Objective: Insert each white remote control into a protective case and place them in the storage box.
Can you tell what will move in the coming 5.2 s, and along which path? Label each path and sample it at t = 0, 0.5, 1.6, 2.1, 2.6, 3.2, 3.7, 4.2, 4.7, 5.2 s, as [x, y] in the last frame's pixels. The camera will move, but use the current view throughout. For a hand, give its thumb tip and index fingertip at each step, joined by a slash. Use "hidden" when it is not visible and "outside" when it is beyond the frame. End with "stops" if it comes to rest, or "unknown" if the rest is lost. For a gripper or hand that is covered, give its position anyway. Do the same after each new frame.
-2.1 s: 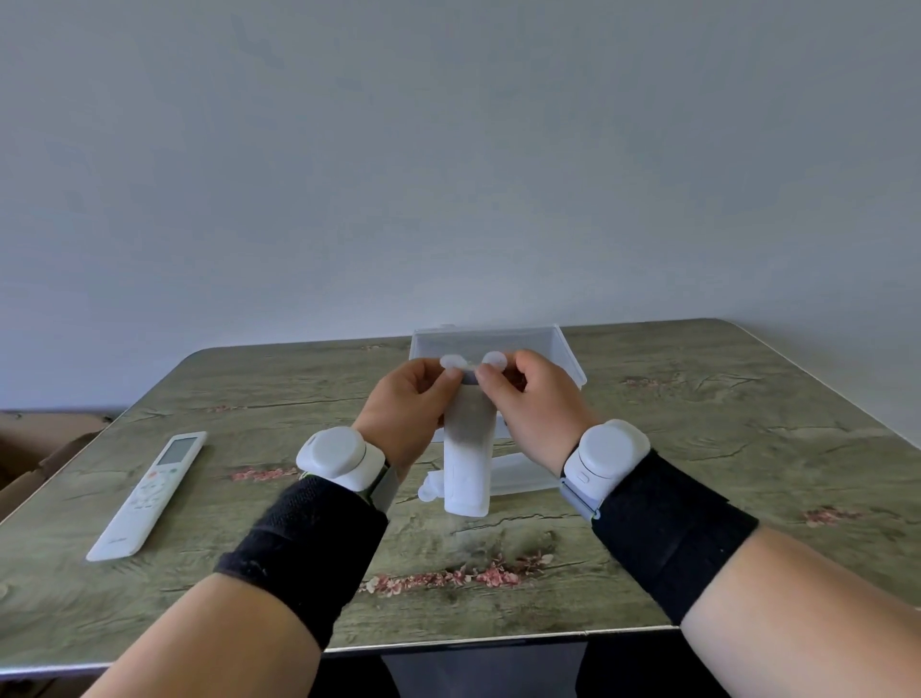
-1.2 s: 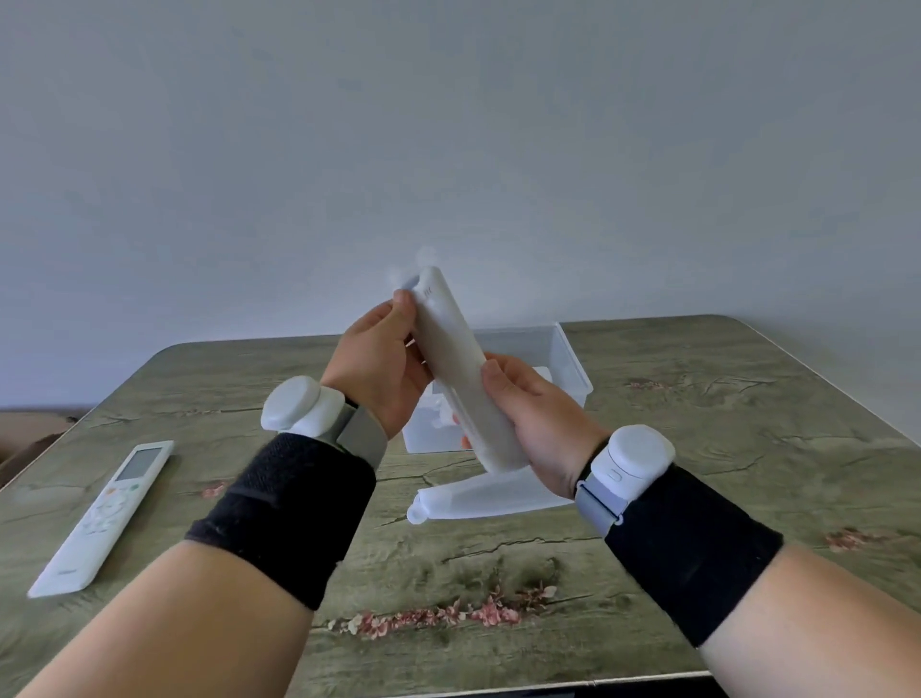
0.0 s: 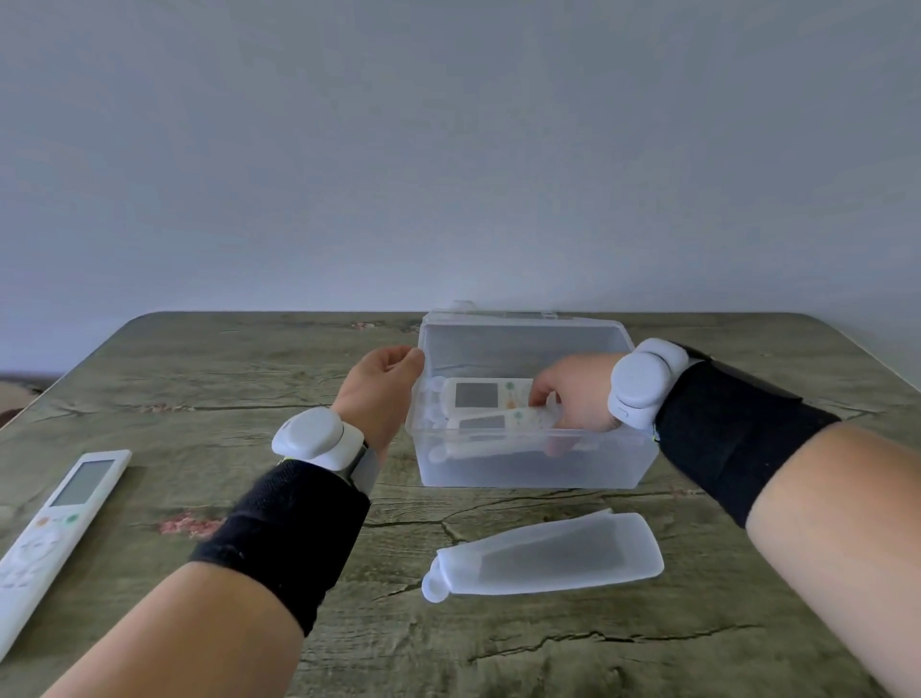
white remote control in translucent case: [515, 425] [525, 453] [546, 452] stops
white remote control: [43, 540] [43, 540] [43, 540] [43, 540] [43, 540] [76, 546] [218, 510] [422, 505] [463, 476] [433, 510]
translucent silicone case with ears: [547, 556] [547, 556] [508, 560] [406, 560] [128, 600] outside [121, 630] [312, 558] [423, 514] [420, 513]
left hand: [417, 346]/[424, 350] [404, 353]/[411, 358] [342, 452]/[354, 459] [297, 465]/[329, 475] outside/[109, 484] outside/[0, 529] [69, 480]/[161, 502] [237, 417]/[307, 425] [347, 402]/[409, 412] [328, 409]/[395, 382]
right hand: [541, 448]/[531, 400] [529, 414]/[559, 408] [499, 559]/[503, 531] [351, 521]/[370, 510] [134, 506]/[118, 514] [50, 533]/[81, 532] [165, 500]/[195, 483] [386, 448]/[379, 467] [454, 532]/[479, 452] [430, 564]/[441, 473]

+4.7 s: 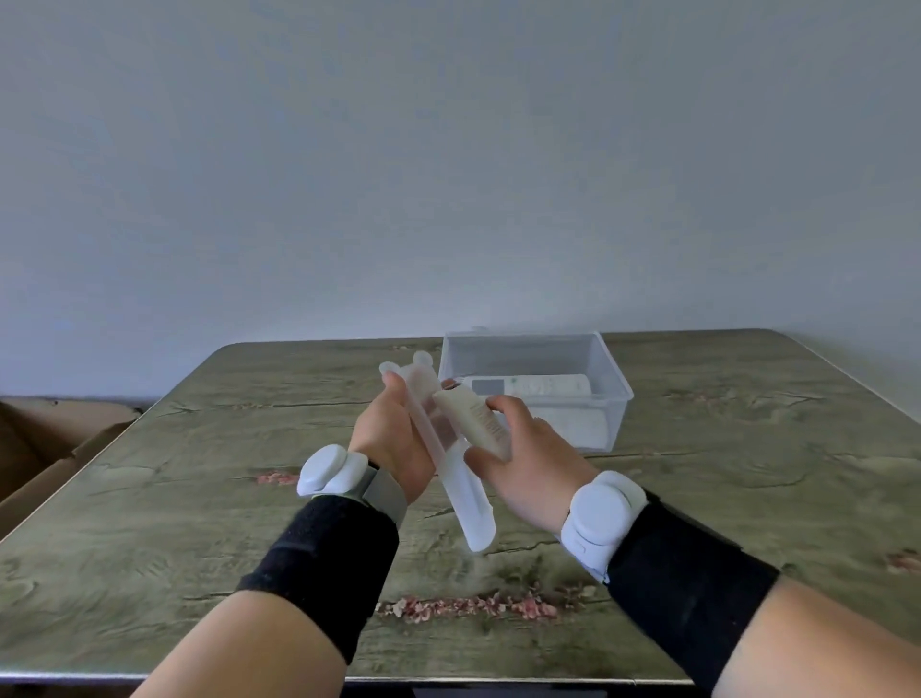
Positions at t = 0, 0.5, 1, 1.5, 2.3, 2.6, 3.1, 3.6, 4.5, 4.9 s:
white remote control: [475, 422] [454, 444] [457, 435] [436, 447] [429, 420] [430, 415] [421, 427] [427, 434] [384, 430] [395, 432]
translucent silicone case with ears: [448, 453] [445, 447] [458, 453] [431, 453] [425, 429] [427, 426] [421, 436] [426, 443] [384, 435] [395, 437]
left hand: [396, 369]/[436, 383] [386, 370]/[427, 358] [402, 387]/[461, 377] [374, 372]/[418, 374] [426, 384]/[446, 404] [461, 427]/[468, 425] [435, 415]/[448, 425] [439, 422]/[454, 432] [403, 436]/[400, 431] [409, 430]/[415, 433]
right hand: [468, 444]/[485, 400] [453, 459]/[459, 414] [462, 444]/[469, 392] [433, 484]/[463, 424] [436, 463]/[459, 431] [435, 451]/[462, 426] [484, 429]/[453, 448] [440, 499]/[442, 496] [421, 507]/[423, 517] [431, 490]/[418, 497]

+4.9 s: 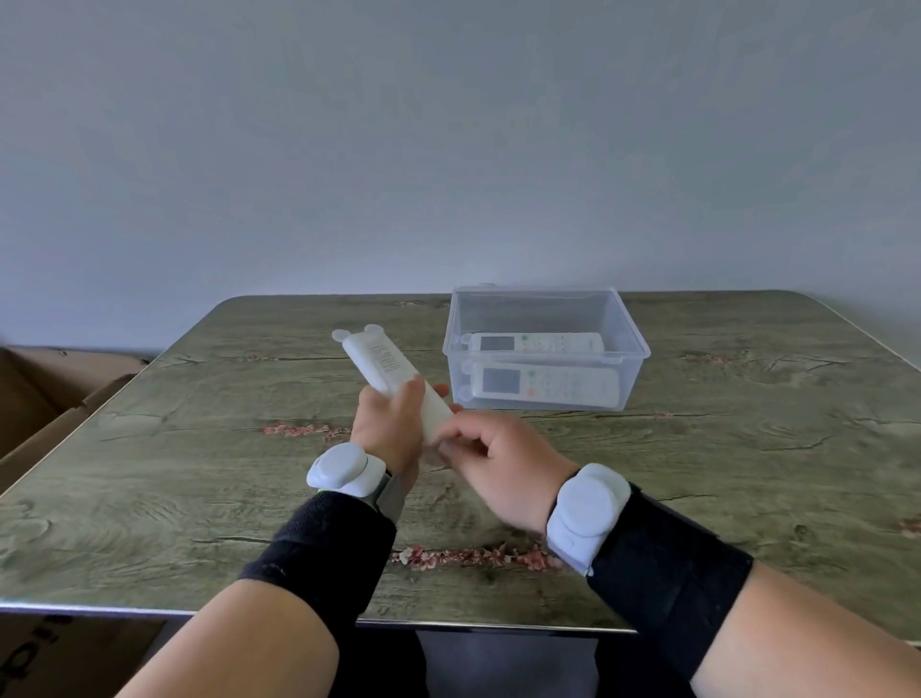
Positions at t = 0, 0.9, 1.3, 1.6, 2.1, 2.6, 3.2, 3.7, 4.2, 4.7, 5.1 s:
white remote control: [401, 386] [452, 391] [490, 390] [503, 387] [509, 386] [510, 407] [515, 400] [522, 410] [537, 406] [533, 314] [523, 287]
translucent silicone case with ears: [401, 390] [452, 393] [488, 391] [503, 387] [509, 386] [510, 407] [515, 400] [522, 410] [537, 406] [533, 314] [523, 287]
left hand: [416, 384]/[422, 387] [446, 368]/[459, 372] [426, 367]/[452, 381] [492, 418]/[477, 418] [480, 404]/[491, 414] [480, 336]/[492, 341] [499, 315]/[507, 328] [504, 323]/[511, 333] [532, 367]/[529, 358] [490, 278]/[509, 281] [506, 254]/[512, 273]
right hand: [438, 443]/[426, 450] [473, 397]/[481, 392] [488, 398]/[496, 390] [504, 395]/[509, 387] [513, 397]/[512, 388] [509, 423]/[516, 410] [547, 314]/[550, 345] [542, 326]/[545, 347] [562, 295]/[552, 314] [545, 296]/[527, 284] [525, 279]/[512, 275]

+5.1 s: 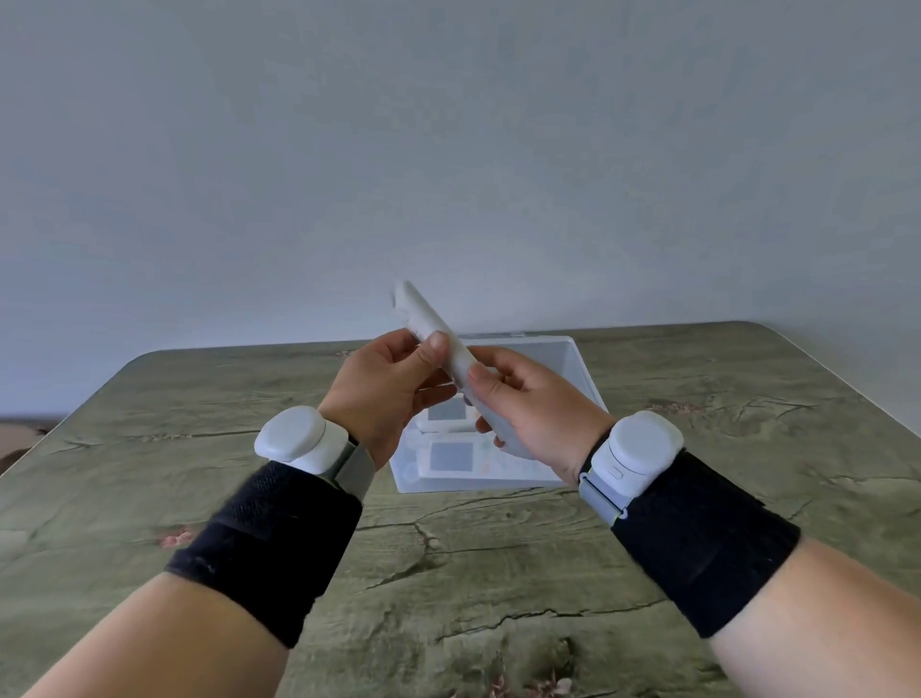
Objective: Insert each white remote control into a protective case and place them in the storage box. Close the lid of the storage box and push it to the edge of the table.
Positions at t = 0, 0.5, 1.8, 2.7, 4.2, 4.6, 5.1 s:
white remote control in translucent case: [486, 459] [486, 459] [486, 459] [486, 459] [486, 459] [497, 447] [484, 387]
white remote control: [463, 368] [481, 353] [495, 419] [495, 419] [495, 419] [493, 406] [481, 351]
translucent silicone case with ears: [463, 368] [479, 352] [492, 419] [492, 419] [492, 419] [491, 406] [480, 351]
clear plastic storage box with hinged lid: [498, 414] [498, 414] [494, 413] [494, 423] [493, 430] [490, 409] [478, 349]
left hand: [440, 333]/[452, 344] [374, 313]/[382, 330] [356, 303]/[400, 341] [327, 327]/[391, 352] [435, 450]/[385, 398] [420, 406]/[404, 391] [422, 345]/[401, 340]
right hand: [465, 363]/[451, 351] [494, 369]/[488, 334] [579, 279]/[565, 323] [622, 334]/[567, 373] [569, 438]/[582, 398] [575, 408]/[568, 408] [543, 343]/[540, 355]

